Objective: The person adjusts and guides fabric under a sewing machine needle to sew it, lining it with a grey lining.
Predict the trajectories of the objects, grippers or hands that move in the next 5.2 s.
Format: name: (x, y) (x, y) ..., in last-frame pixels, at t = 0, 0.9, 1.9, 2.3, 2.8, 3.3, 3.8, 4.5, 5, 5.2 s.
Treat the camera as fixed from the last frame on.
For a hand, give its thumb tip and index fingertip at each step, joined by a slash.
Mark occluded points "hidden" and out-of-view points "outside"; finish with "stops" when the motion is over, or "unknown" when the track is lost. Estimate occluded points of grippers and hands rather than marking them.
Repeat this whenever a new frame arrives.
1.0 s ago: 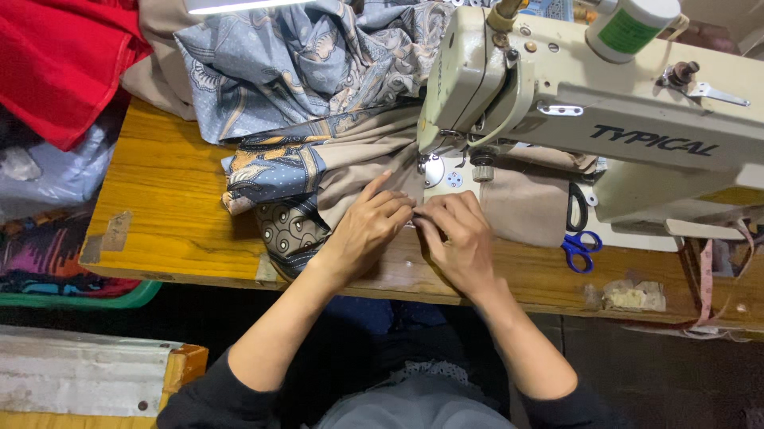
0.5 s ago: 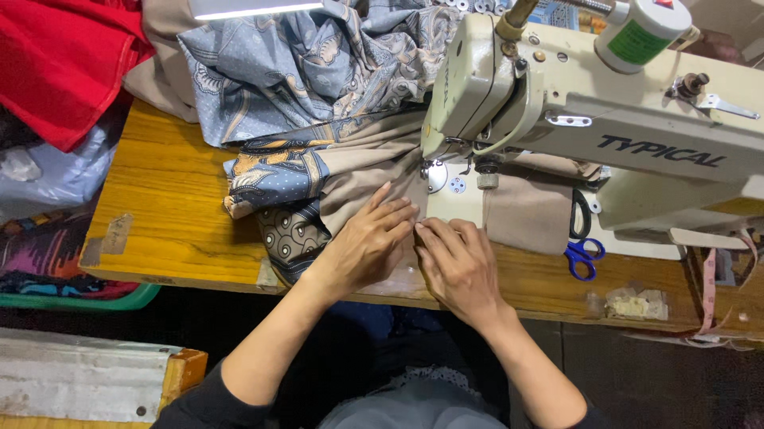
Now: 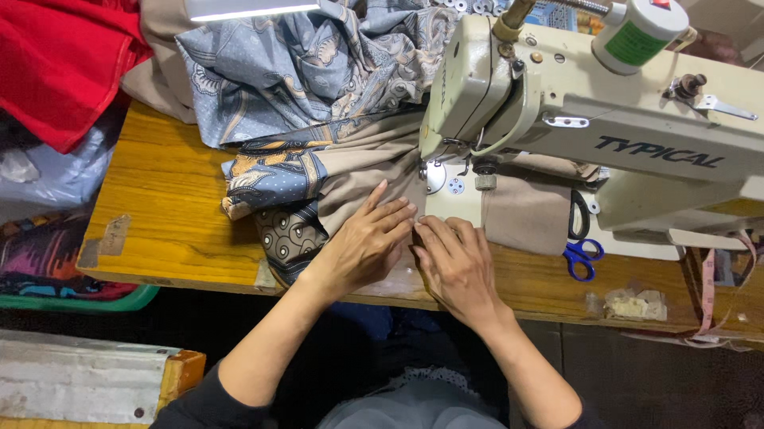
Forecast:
blue batik fabric with grey lining: (341, 194) (337, 197) (337, 194) (336, 193) (336, 190) (333, 187) (327, 187) (325, 188) (330, 221) (346, 235)
left hand: (401, 241)/(413, 226) (402, 238)/(415, 215) (408, 218)/(415, 196) (409, 217)/(416, 187) (411, 216)/(417, 181) (417, 211)/(413, 182) (410, 201)/(416, 156) (410, 202)/(402, 167) (377, 232)/(374, 206) (400, 270)/(391, 252)
right hand: (417, 246)/(417, 226) (414, 241)/(416, 216) (415, 236)/(416, 208) (415, 236)/(418, 211) (416, 235)/(419, 210) (417, 238)/(419, 213) (418, 238)/(419, 214) (421, 237)/(419, 216) (431, 241)/(424, 232) (417, 258)/(411, 241)

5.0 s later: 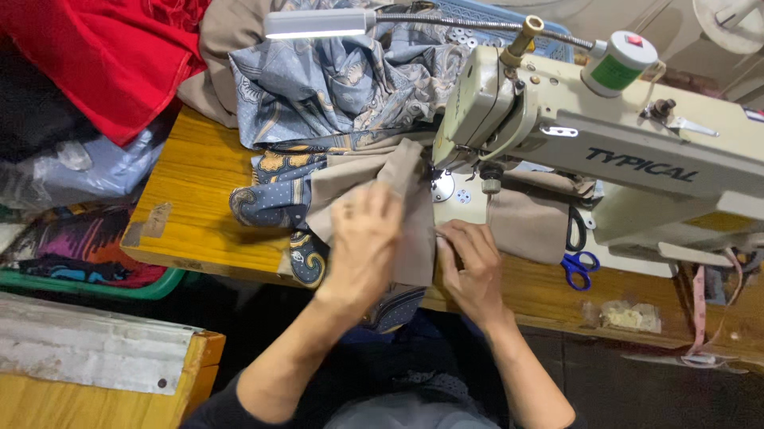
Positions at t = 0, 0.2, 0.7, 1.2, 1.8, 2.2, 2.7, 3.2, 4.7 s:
blue batik fabric with grey lining: (352, 214) (365, 228) (417, 256) (434, 269) (438, 276) (441, 266) (429, 268) (417, 261) (462, 272)
left hand: (392, 227)/(391, 204) (411, 264)/(403, 247) (394, 253)/(380, 232) (447, 312)/(420, 263) (429, 319)/(410, 313) (438, 326)/(406, 324) (328, 269)/(325, 262) (339, 244)/(316, 201) (446, 332)/(430, 312)
right hand: (440, 237)/(435, 228) (427, 250)/(423, 235) (456, 262)/(458, 250) (461, 281)/(453, 286) (439, 301)/(435, 313) (430, 295)/(439, 281) (559, 253)/(559, 253) (502, 298)/(504, 285) (474, 281)/(471, 281)

